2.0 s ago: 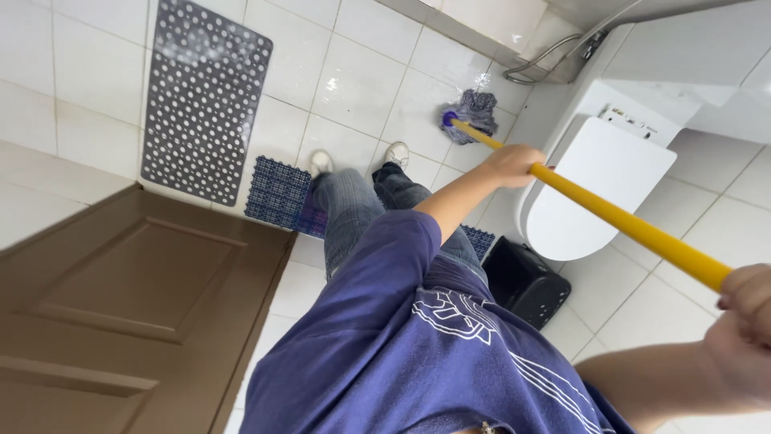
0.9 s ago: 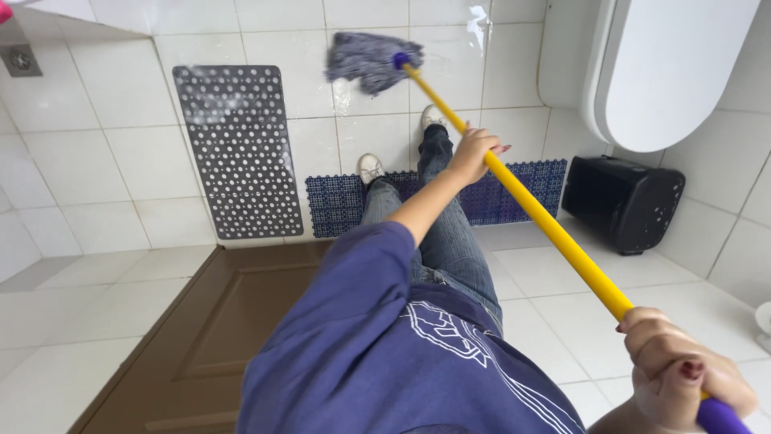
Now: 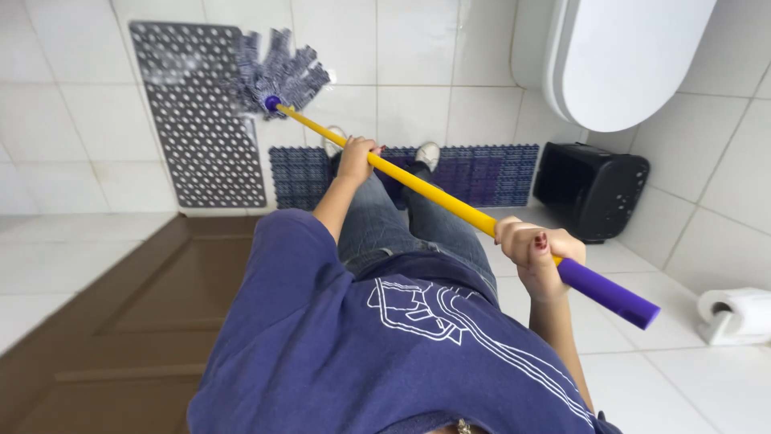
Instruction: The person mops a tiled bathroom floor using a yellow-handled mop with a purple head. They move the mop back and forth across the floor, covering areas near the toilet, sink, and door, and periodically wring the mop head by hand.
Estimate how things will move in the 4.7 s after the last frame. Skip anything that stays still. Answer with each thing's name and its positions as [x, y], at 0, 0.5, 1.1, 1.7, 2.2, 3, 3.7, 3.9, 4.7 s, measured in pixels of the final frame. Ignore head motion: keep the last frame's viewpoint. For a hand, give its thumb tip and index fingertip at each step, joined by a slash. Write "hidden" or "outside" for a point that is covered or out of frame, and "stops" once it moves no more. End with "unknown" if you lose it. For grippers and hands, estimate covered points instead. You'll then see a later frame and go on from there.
yellow-handled mop with purple head: [410, 181] [567, 204] [490, 210] [414, 211] [593, 215] [427, 147] [438, 118] [503, 133] [427, 109]
left hand: [382, 147]/[377, 155] [546, 169]/[537, 175] [479, 183]/[473, 184] [390, 165]/[391, 166] [576, 197]/[576, 194] [402, 120]/[411, 118] [437, 73]/[432, 86] [512, 91]/[502, 101] [420, 82]/[422, 84]
right hand: [545, 245]/[533, 257] [757, 387]/[744, 400] [618, 361]/[673, 401] [550, 318]/[551, 338] [747, 391]/[714, 411] [542, 235]/[513, 252] [504, 220]/[499, 251] [539, 247]/[535, 278] [506, 200]/[494, 232]

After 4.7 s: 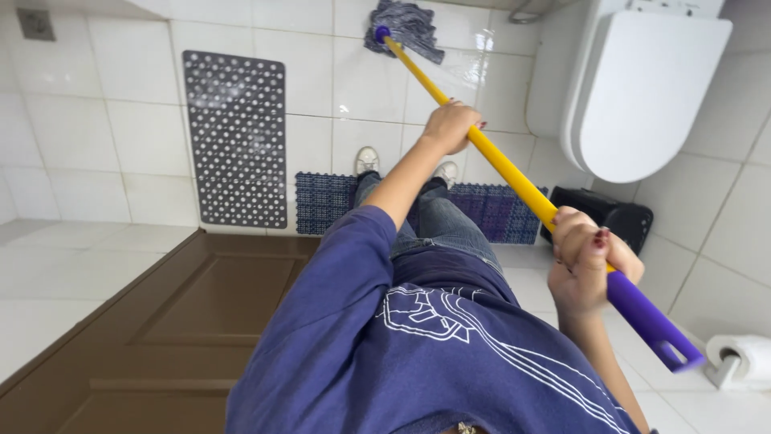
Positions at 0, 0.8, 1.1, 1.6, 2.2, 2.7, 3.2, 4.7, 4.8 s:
yellow-handled mop with purple head: [494, 154] [317, 102] [414, 138] [557, 241] [486, 229] [463, 238] [622, 294] [454, 250] [469, 256]
left hand: [471, 128]/[473, 129] [308, 78]/[314, 82] [409, 109]/[416, 114] [554, 217]/[545, 216] [462, 200]/[459, 200] [428, 199]/[426, 200] [591, 256]/[583, 260] [416, 220]/[415, 217] [433, 223]/[432, 222]
right hand: [602, 237]/[579, 263] [369, 141]/[382, 166] [488, 220]/[482, 242] [582, 328]/[579, 358] [618, 349]/[581, 357] [575, 315]/[562, 343] [751, 407]/outside [573, 324]/[563, 346] [607, 346]/[594, 362]

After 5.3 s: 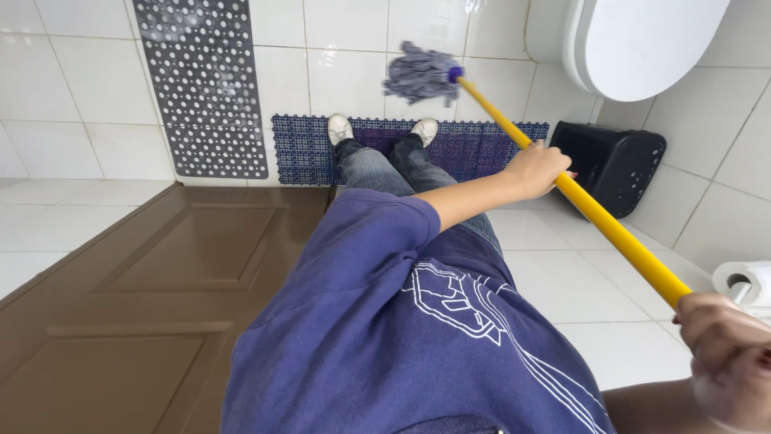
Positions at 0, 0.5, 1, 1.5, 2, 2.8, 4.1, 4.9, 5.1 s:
yellow-handled mop with purple head: [576, 194] [550, 178] [414, 130] [314, 159] [252, 125] [249, 106] outside [96, 115] [58, 119]
left hand: [565, 175]/[555, 174] [532, 171]/[534, 165] [406, 119]/[404, 120] [308, 140]/[306, 148] [274, 80]/[285, 94] [275, 76]/[282, 101] outside [164, 109]/[172, 123] [138, 107]/[149, 122]
right hand: [685, 349]/[706, 370] [689, 327]/[719, 355] [595, 183]/[587, 199] [514, 191]/[499, 202] [229, 204]/[291, 218] [216, 111]/[292, 117] outside outside outside

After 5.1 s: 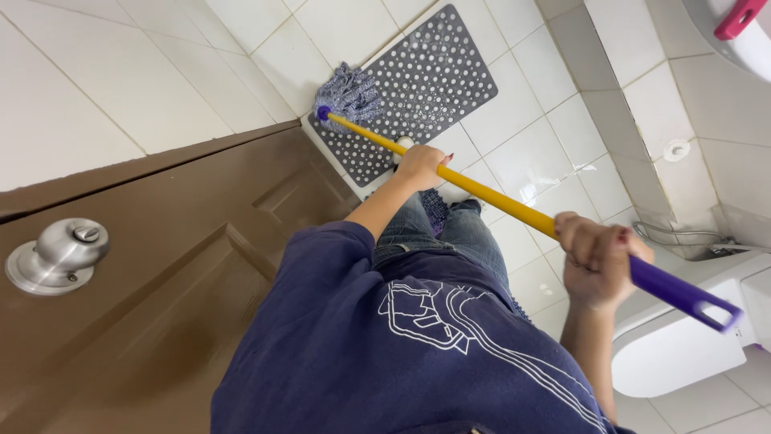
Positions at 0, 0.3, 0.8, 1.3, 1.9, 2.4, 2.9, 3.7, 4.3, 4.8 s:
yellow-handled mop with purple head: [476, 189] [483, 168] [494, 127] [372, 136] [357, 117] [374, 136] [378, 139] [279, 59] [368, 102] [285, 16]
left hand: [449, 163]/[438, 171] [474, 132]/[458, 141] [492, 100]/[481, 101] [378, 126]/[373, 123] [385, 113]/[380, 125] [426, 144]/[416, 153] [427, 155]/[414, 146] [364, 106]/[351, 114] [465, 182]/[455, 183] [355, 56]/[344, 67]
right hand: [620, 234]/[603, 263] [611, 263]/[597, 288] [583, 216]/[563, 243] [446, 188]/[437, 204] [415, 202]/[411, 175] [500, 230]/[495, 229] [484, 216]/[478, 206] [378, 134]/[372, 138] [496, 214]/[502, 231] [369, 93]/[363, 96]

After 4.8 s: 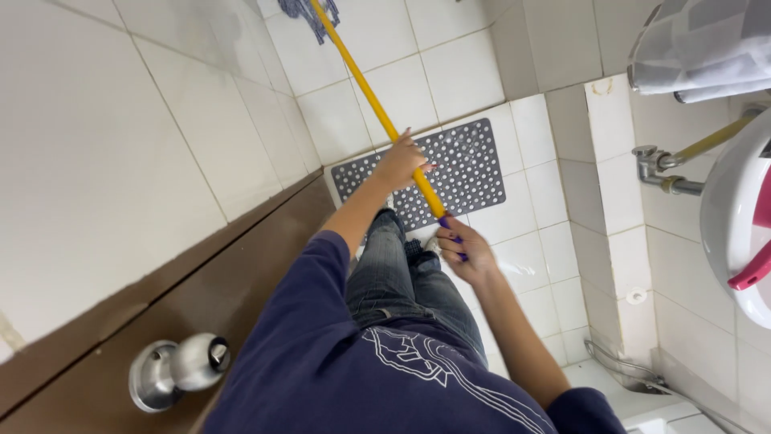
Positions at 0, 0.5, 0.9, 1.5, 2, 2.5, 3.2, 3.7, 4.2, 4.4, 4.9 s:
yellow-handled mop with purple head: [385, 123] [463, 98] [476, 92] [411, 159] [439, 248] [492, 294] [418, 139] [482, 262] [490, 255] [481, 209] [472, 140]
left hand: [429, 168]/[415, 171] [505, 166]/[486, 168] [488, 157]/[475, 153] [458, 214]/[441, 221] [492, 292]/[473, 296] [545, 381]/[531, 372] [441, 173]/[431, 167] [502, 321]/[499, 318] [502, 308]/[499, 305] [492, 259]/[491, 254] [476, 190]/[471, 190]
right hand: [446, 218]/[439, 217] [517, 220]/[509, 221] [495, 201]/[489, 201] [476, 271]/[462, 263] [515, 350]/[494, 339] outside/[558, 429] [447, 214]/[436, 208] [536, 379]/[520, 372] [531, 389]/[519, 365] [512, 325]/[503, 300] [494, 252]/[491, 246]

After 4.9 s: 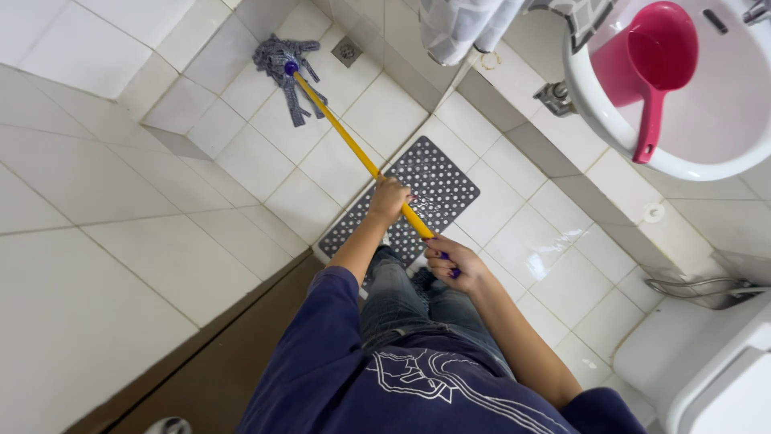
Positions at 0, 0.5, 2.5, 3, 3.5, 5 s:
yellow-handled mop with purple head: [369, 165] [498, 262] [439, 212] [371, 183] [451, 273] [475, 292]
left hand: [407, 201]/[403, 203] [547, 311]/[543, 312] [485, 256]/[482, 255] [415, 220]/[414, 217] [525, 328]/[513, 324] [546, 328]/[538, 321]
right hand: [429, 243]/[426, 240] [612, 377]/[614, 384] [507, 289]/[499, 283] [431, 266]/[424, 264] [590, 367]/[581, 356] [607, 379]/[600, 361]

